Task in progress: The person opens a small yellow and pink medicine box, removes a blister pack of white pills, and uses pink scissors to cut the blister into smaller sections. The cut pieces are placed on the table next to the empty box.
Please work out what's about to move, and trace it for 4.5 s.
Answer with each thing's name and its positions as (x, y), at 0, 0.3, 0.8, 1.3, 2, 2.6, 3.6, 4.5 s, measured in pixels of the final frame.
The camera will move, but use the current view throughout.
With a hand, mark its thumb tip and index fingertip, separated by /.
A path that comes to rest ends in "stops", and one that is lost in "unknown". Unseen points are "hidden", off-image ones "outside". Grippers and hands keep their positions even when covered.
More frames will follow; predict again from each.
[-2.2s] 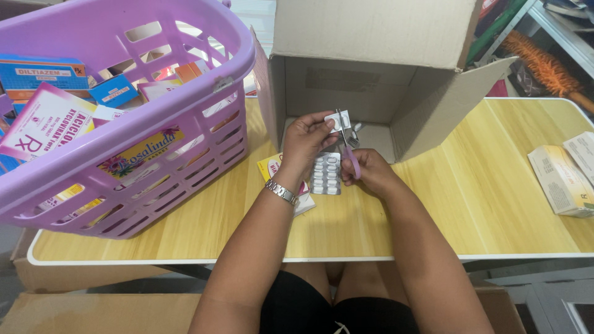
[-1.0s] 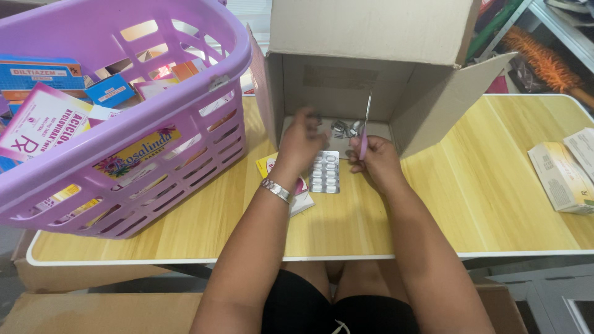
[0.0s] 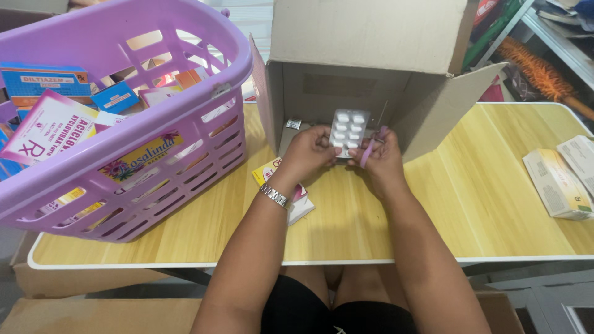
pink-handled scissors: (373, 141) (350, 159) (345, 158) (348, 156) (345, 153) (356, 149) (351, 149) (362, 149)
blister pack of white pills: (348, 133) (319, 97) (334, 103) (340, 107) (337, 106) (351, 117) (346, 114) (356, 126)
left hand: (341, 150)/(338, 135) (316, 118)/(313, 107) (327, 123)/(325, 109) (333, 126)/(333, 113) (331, 125)/(331, 110) (342, 136)/(342, 117) (341, 136)/(339, 113) (348, 146)/(348, 119)
right hand: (351, 151)/(369, 132) (337, 180)/(341, 169) (339, 171)/(342, 172) (343, 165)/(344, 172) (339, 165)/(342, 171) (348, 159)/(344, 165) (342, 158)/(344, 167) (357, 148)/(344, 151)

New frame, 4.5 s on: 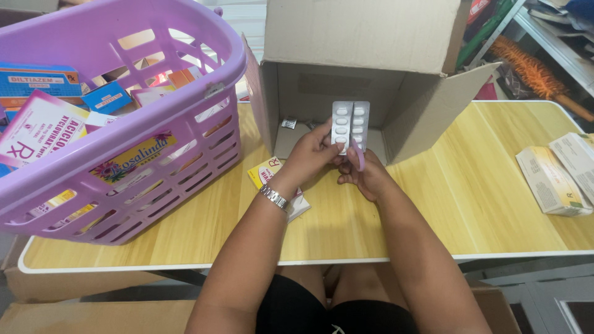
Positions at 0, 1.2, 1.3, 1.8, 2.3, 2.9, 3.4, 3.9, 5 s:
pink-handled scissors: (355, 148) (355, 141) (345, 148) (341, 155) (347, 150) stops
blister pack of white pills: (349, 125) (324, 124) (325, 126) (314, 117) (327, 125) (324, 123) (314, 119) (326, 125) (320, 124)
left hand: (342, 145)/(341, 119) (324, 141)/(325, 114) (318, 135)/(322, 113) (313, 118)/(303, 110) (326, 128)/(317, 120) (317, 125)/(314, 116) (311, 120)/(308, 110) (325, 128)/(323, 117) (313, 125)/(310, 113)
right hand: (350, 148)/(338, 151) (348, 150)/(345, 162) (341, 159)/(339, 166) (339, 167)/(333, 172) (342, 157)/(334, 167) (336, 158)/(335, 169) (340, 157)/(339, 171) (341, 158)/(336, 169) (337, 159)/(339, 170)

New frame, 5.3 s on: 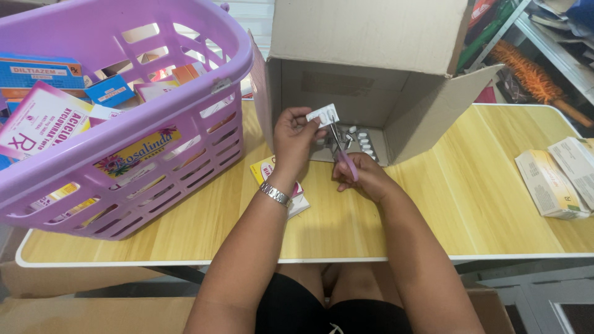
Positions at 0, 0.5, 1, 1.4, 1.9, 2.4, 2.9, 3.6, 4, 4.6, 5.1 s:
pink-handled scissors: (343, 153) (344, 150) (343, 148) (348, 147) (343, 151) (340, 151) (351, 146) (388, 138) (372, 140) (351, 145) (350, 152)
blister pack of white pills: (322, 116) (332, 123) (331, 121) (326, 118) (334, 124) (332, 125) (314, 127) hidden hidden hidden hidden
half strip of blister pack: (365, 144) (365, 144) (365, 144) (365, 144) (365, 144) (365, 144) (365, 144) (348, 129) (338, 121) (318, 110) (327, 118)
left hand: (316, 120)/(309, 110) (326, 126)/(322, 117) (325, 125)/(322, 115) (320, 121)/(316, 110) (328, 127)/(324, 118) (326, 127)/(324, 118) (318, 125)/(310, 117) (369, 160)/(371, 158) (332, 123)/(337, 105) (309, 115)/(305, 109) (310, 128)/(316, 125)
right hand: (340, 162)/(339, 171) (339, 158)/(338, 171) (337, 159)/(339, 171) (341, 157)/(340, 169) (341, 161)/(336, 170) (336, 162)/(337, 172) (342, 157)/(344, 163) (368, 146)/(374, 152) (355, 151)/(365, 149) (339, 156)/(343, 150) (346, 162)/(339, 172)

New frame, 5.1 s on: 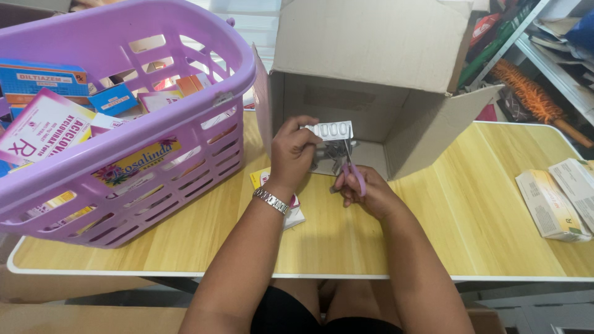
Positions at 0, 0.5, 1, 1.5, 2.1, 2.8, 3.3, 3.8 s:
left hand: (312, 141)/(318, 138) (321, 150)/(326, 147) (322, 146)/(328, 144) (328, 147)/(328, 144) (324, 139)/(319, 135) (335, 149)/(329, 140) (335, 146)/(325, 126) (317, 129)/(314, 123)
right hand: (347, 175)/(340, 184) (347, 171)/(342, 180) (346, 170)/(350, 182) (346, 169)/(352, 182) (347, 172)/(345, 180) stops

